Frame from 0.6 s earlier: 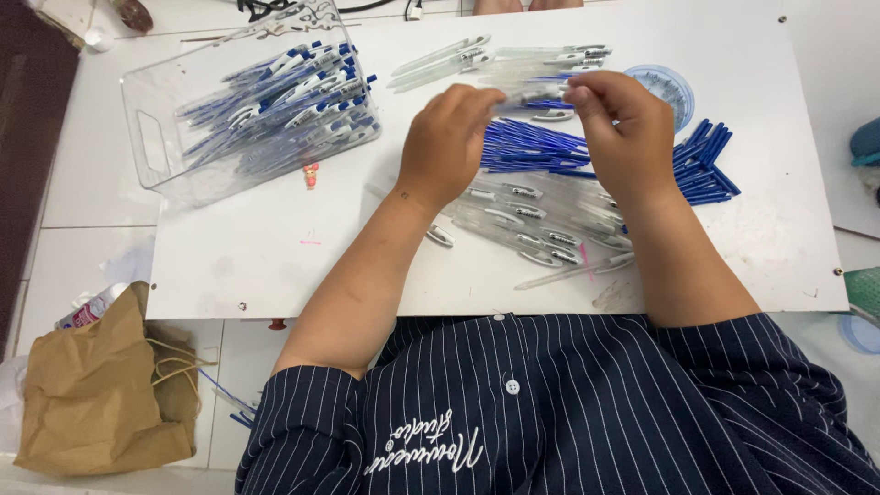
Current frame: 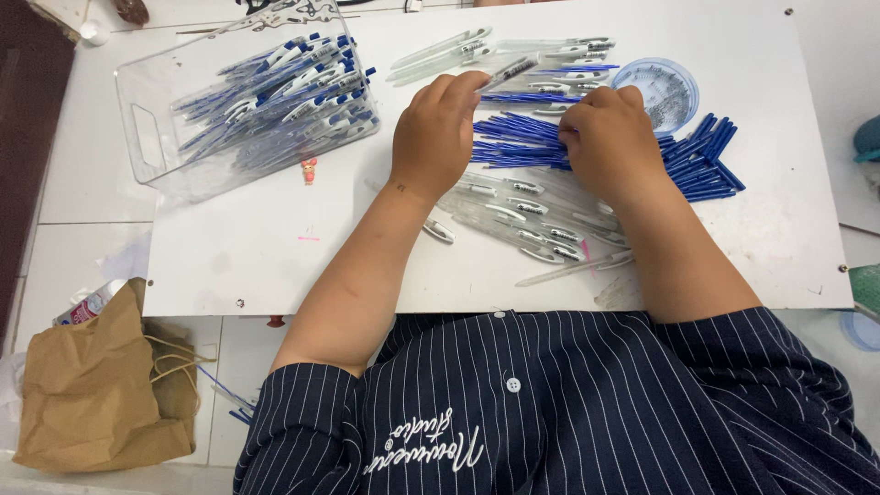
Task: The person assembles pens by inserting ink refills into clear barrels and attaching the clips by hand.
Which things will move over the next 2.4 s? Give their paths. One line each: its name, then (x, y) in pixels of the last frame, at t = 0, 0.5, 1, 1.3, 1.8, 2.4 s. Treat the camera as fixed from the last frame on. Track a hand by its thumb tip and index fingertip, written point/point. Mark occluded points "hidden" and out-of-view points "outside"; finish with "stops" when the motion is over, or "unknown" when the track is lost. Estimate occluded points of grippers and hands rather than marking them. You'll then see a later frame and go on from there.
clear pen barrel: (500, 78) (508, 91) (485, 70) (486, 70) (489, 72) (495, 59)
blue ink refill: hidden hidden (572, 61) (585, 58) (591, 58) (499, 56)
left hand: (466, 108)/(486, 81) (465, 115)/(492, 95) (438, 103)/(467, 73) (438, 105)/(467, 73) (441, 107)/(471, 78) (465, 94)/(476, 71)
right hand: (569, 131)/(563, 135) (580, 124)/(572, 128) (648, 66)/(626, 66) (661, 60)/(637, 59) (666, 58)/(643, 56) (662, 48)/(657, 26)

